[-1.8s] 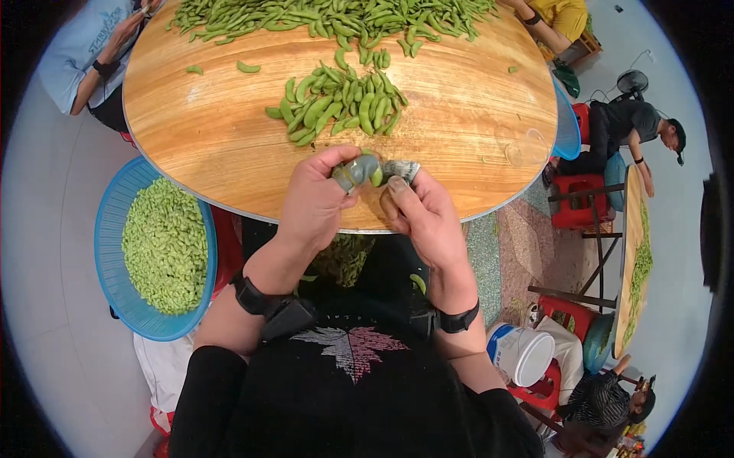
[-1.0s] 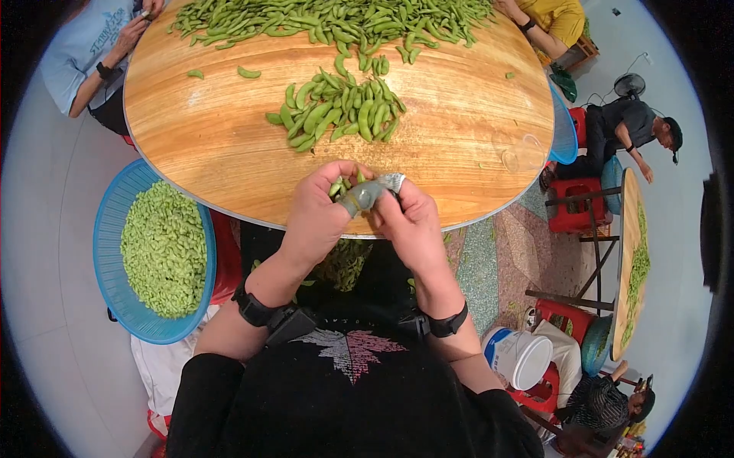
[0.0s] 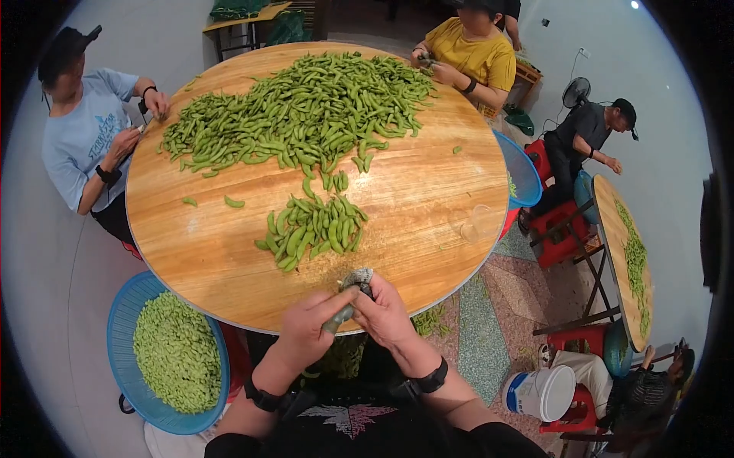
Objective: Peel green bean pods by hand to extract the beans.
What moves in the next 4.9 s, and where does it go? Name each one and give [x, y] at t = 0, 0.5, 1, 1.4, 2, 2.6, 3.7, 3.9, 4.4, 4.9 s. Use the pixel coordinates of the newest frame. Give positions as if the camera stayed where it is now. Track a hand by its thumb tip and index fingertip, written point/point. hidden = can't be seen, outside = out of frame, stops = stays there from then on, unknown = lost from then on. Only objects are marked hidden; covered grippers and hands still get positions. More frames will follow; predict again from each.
small black-handled knife: [365, 290] [352, 333] [384, 251] [365, 312] [361, 301] [355, 275] [369, 232] [375, 235] [359, 299] [350, 307]
green bean pod: [346, 326] [350, 359] hidden hidden hidden hidden hidden hidden hidden hidden
green bean pod: hidden hidden [364, 238] [339, 288] [328, 286] [334, 286] hidden hidden hidden hidden
green bean pod: hidden hidden hidden hidden hidden hidden hidden [359, 233] [341, 280] [336, 297]
handful of shelled beans: [295, 311] [261, 311] hidden hidden hidden hidden hidden hidden hidden hidden
left hand: [341, 314]/[349, 290] [273, 304]/[269, 290] [241, 319]/[240, 298] [327, 284]/[328, 273] [342, 297]/[341, 286] [331, 298]/[338, 267] [289, 271]/[302, 275] [323, 285]/[327, 272] [337, 277]/[336, 267] [331, 296]/[330, 285]
right hand: [349, 292]/[345, 287] [346, 326]/[341, 321] [367, 252]/[374, 249] [358, 294]/[350, 307] [349, 299]/[351, 303] [343, 276]/[344, 278] [360, 242]/[371, 238] [367, 241]/[379, 235] [352, 287]/[347, 294] [346, 294]/[342, 305]

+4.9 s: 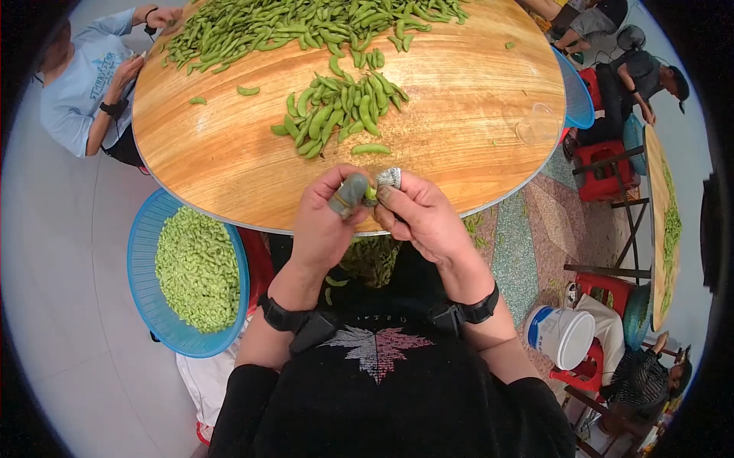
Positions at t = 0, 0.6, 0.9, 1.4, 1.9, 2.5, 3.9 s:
small black-handled knife: [387, 206] [393, 154] [396, 180] [389, 213] [395, 230] [393, 187] [396, 180]
green bean pod: [370, 149] [368, 154] [366, 179] [359, 185] [363, 200] [361, 178] hidden
left hand: [364, 191]/[363, 178] [362, 224]/[377, 205] [364, 189]/[364, 170] [353, 181]/[356, 170] [352, 200]/[359, 179] [351, 174]/[360, 155] [354, 177]/[357, 161]
right hand: [383, 190]/[377, 204] [391, 162]/[400, 152] [383, 181]/[385, 180] [381, 191]/[377, 211] [380, 202]/[372, 211] [376, 193]/[384, 194] [379, 180]/[384, 190]

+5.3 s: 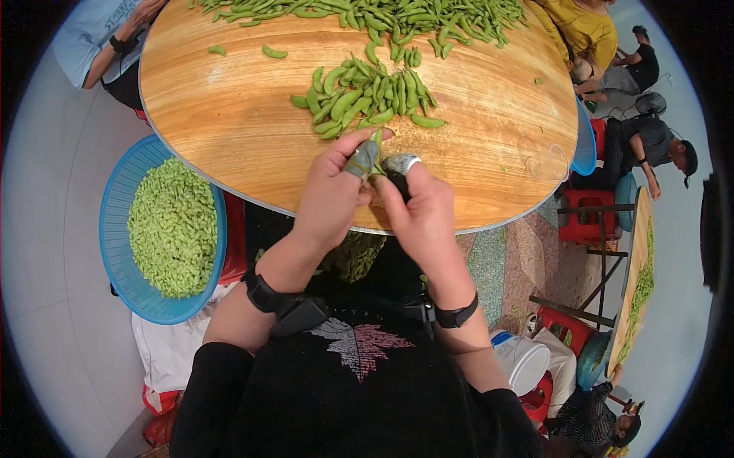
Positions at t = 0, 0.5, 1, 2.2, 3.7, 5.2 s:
small black-handled knife: [397, 182] [418, 160] [415, 191] [410, 208] [420, 170] [421, 131]
green bean pod: [377, 155] [386, 178] [405, 168] hidden hidden hidden
green bean pod: [428, 121] [428, 121] [428, 121] [374, 158] [391, 179] hidden
left hand: [373, 170]/[384, 137] [391, 186]/[398, 146] [390, 180]/[397, 161] [376, 172]/[382, 165] [379, 195]/[406, 162] [381, 152]/[383, 125]
right hand: [379, 179]/[391, 185] [402, 158]/[396, 151] [416, 148]/[414, 145] [410, 180]/[395, 192] [399, 169]/[401, 155] [411, 132]/[417, 125]

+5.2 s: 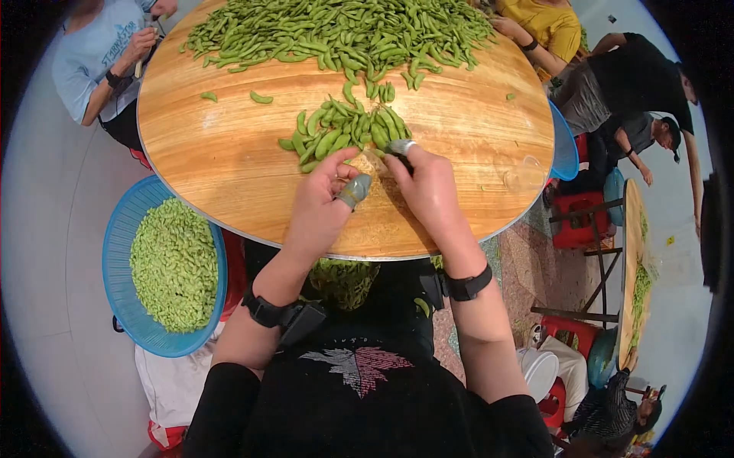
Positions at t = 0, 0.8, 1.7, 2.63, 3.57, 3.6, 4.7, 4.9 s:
small black-handled knife: [399, 160] [392, 227] hidden [365, 194] [410, 193] [409, 195] [389, 249] [389, 249]
green bean pod: [380, 153] [365, 185] [344, 211] [349, 242] hidden hidden hidden hidden
green bean pod: hidden [406, 188] [406, 188] [406, 188] [401, 194] [393, 191] [367, 225] [372, 229]
left hand: [363, 184]/[363, 158] [361, 182]/[361, 175] [334, 202]/[340, 178] [346, 234]/[342, 215] [351, 203]/[357, 195] [358, 205]/[363, 196] [356, 208]/[353, 207] [365, 213]/[364, 215]
right hand: [390, 162]/[396, 156] [384, 202]/[374, 218] [364, 217]/[369, 221] [356, 209]/[348, 189] [399, 194]/[411, 197] [397, 197]/[407, 199] [381, 228]/[372, 240] [383, 225]/[372, 233]

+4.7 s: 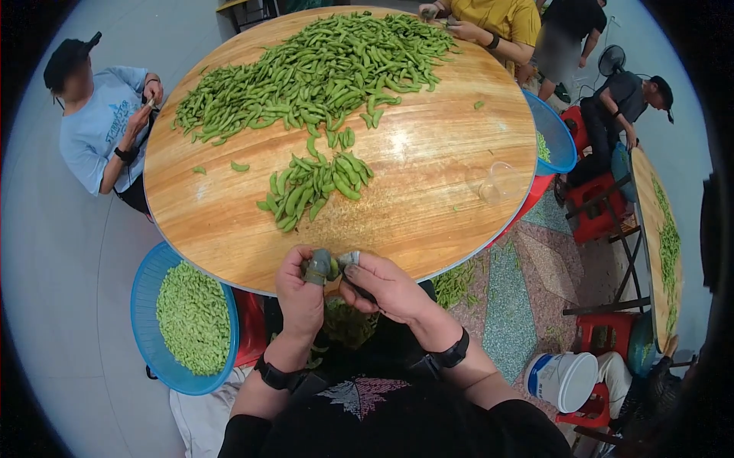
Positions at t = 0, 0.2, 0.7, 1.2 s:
small black-handled knife: [359, 287] [359, 287] [356, 274] [370, 198]
green bean pod: [334, 268] [338, 272] [329, 251] [350, 301]
left hand: [324, 254]/[322, 254] [329, 258]/[332, 260] [321, 264]/[327, 248] [329, 264]/[337, 252]
right hand: [348, 269]/[342, 281] [350, 266]/[341, 275] [344, 252]/[340, 266] [367, 205]/[382, 202]

